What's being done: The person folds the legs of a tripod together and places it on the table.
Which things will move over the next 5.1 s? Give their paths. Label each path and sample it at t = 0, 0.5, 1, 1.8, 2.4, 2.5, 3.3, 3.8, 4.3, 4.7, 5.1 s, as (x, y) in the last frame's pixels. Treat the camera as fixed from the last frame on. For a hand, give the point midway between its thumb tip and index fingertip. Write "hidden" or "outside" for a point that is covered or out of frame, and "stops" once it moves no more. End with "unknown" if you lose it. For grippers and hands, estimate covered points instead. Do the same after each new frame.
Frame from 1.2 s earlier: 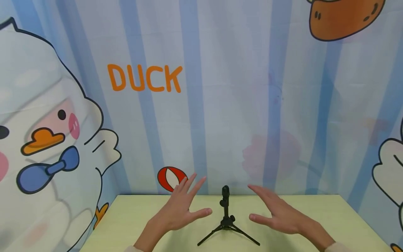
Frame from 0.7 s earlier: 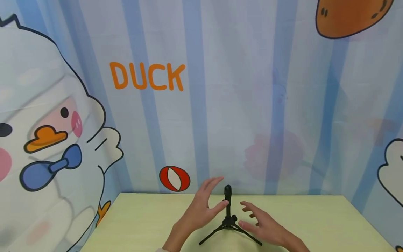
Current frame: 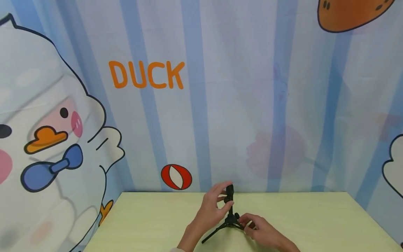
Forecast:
right hand: (236, 217) (242, 222) stops

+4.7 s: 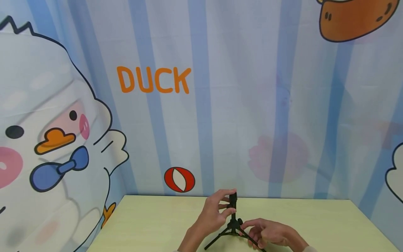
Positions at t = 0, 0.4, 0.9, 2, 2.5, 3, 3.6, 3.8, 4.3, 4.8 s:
right hand: (245, 229) (245, 229) (244, 227) (241, 220) (240, 220) (239, 223) (237, 222) (237, 224) (234, 225) (233, 224)

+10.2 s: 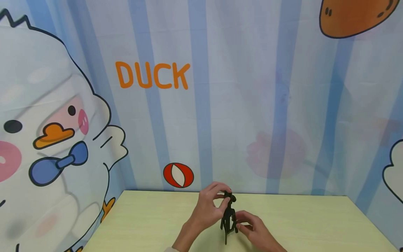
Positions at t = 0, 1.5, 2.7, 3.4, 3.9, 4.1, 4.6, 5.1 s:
right hand: (230, 212) (231, 221) (231, 218) (228, 217) (228, 221) (227, 223) (227, 224) (230, 224)

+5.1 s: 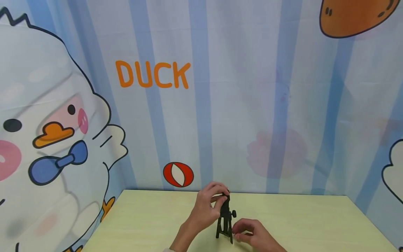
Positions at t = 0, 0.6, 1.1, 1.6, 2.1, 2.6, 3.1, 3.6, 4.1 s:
small black tripod: (226, 214) (226, 214) (225, 213) (225, 209) (225, 209) (225, 220) (225, 226) stops
left hand: (226, 191) (226, 191) (224, 191) (211, 190) (201, 201) (201, 215) (201, 220) stops
right hand: (230, 223) (224, 224) (221, 221) (230, 214) (240, 208) (240, 212) (241, 218) stops

